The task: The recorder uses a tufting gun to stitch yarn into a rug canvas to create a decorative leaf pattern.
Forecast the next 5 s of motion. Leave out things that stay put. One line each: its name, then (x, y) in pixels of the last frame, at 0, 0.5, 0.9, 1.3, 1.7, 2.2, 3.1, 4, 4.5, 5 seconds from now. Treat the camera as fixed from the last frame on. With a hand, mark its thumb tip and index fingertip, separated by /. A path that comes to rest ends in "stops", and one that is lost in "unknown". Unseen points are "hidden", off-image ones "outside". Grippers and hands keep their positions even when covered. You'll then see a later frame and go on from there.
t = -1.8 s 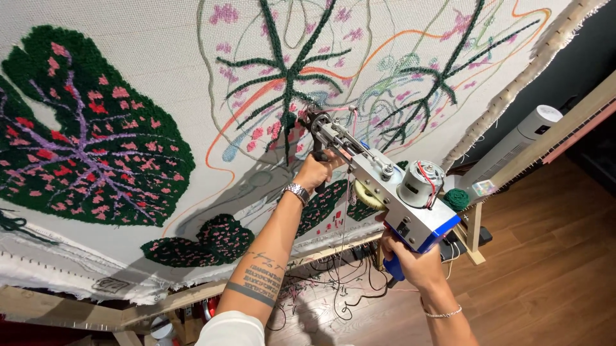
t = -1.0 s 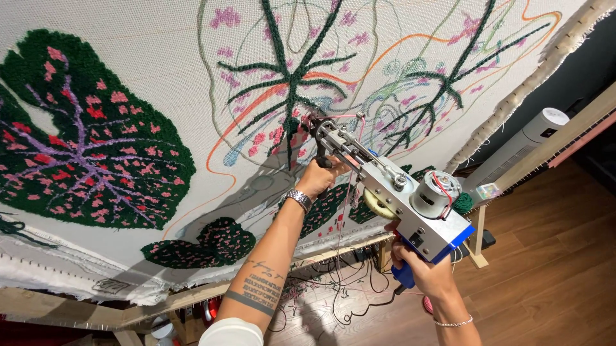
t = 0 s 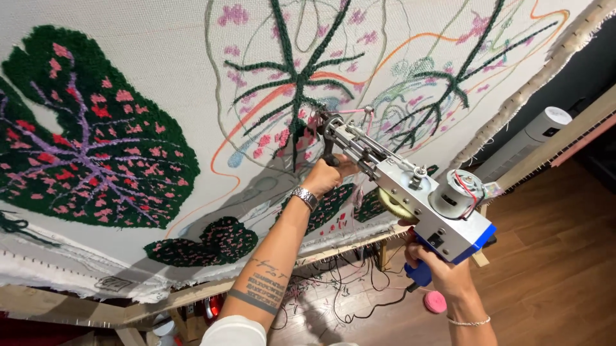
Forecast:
silver and blue tufting gun: (416, 195) (450, 210) (463, 208) (466, 212) (465, 214) (446, 214) (439, 209) (439, 206) (430, 196) (414, 191)
left hand: (340, 178)/(349, 160) (379, 183)/(373, 179) (385, 176)/(378, 175) (316, 136)/(334, 138) (322, 143)/(333, 144) (321, 151)/(328, 145) (332, 176)/(341, 164) (373, 193)/(365, 198) (370, 183)/(367, 181) (357, 168)/(351, 167)
right hand: (416, 249)/(416, 235) (454, 263)/(449, 242) (465, 266)/(452, 234) (471, 268)/(461, 246) (470, 270)/(461, 246) (455, 269)/(444, 246) (450, 263)/(439, 243) (452, 261)/(441, 240) (440, 252)/(432, 234) (416, 237)/(416, 226)

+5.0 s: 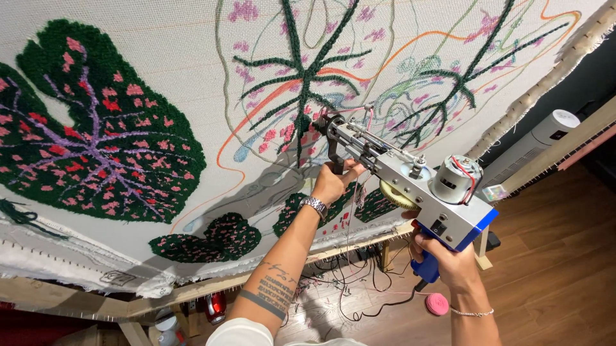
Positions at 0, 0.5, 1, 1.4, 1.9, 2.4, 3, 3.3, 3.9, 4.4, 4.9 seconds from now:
silver and blue tufting gun: (419, 192) (423, 192) (436, 199) (460, 207) (460, 207) (451, 204) (437, 197) (421, 192) (422, 190) (440, 195) (465, 207)
left hand: (361, 169)/(356, 168) (361, 166)/(353, 166) (372, 177)/(361, 162) (388, 183)/(385, 178) (386, 188)/(385, 184) (384, 194)/(384, 187) (375, 185)/(375, 179) (365, 176)/(364, 172) (364, 170)/(358, 163) (378, 173)/(376, 158) (397, 182)/(400, 186)
right hand: (420, 238)/(421, 228) (424, 238)/(422, 225) (438, 245)/(438, 230) (469, 259)/(466, 238) (470, 262)/(464, 238) (464, 262)/(457, 229) (446, 252)/(439, 232) (428, 243)/(424, 220) (426, 239)/(421, 219) (451, 251)/(442, 234) (480, 272)/(467, 245)

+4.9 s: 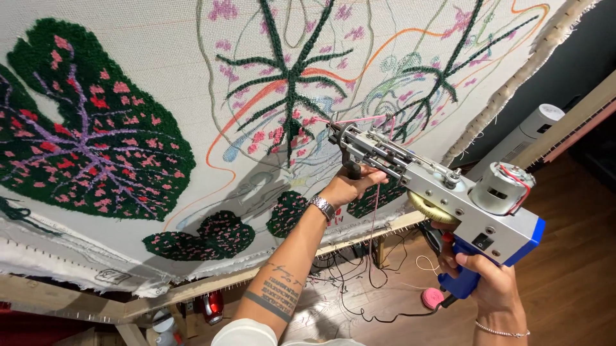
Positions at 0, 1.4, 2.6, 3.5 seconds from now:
silver and blue tufting gun: (448, 197) (442, 206) (445, 210) (437, 194)
left hand: (382, 175)/(385, 179) (386, 191)/(385, 181) (384, 194)/(381, 191) (374, 179)/(367, 187)
right hand: (463, 259)/(450, 234) (460, 265)/(448, 236) (467, 266)/(455, 241) (457, 251)/(444, 218)

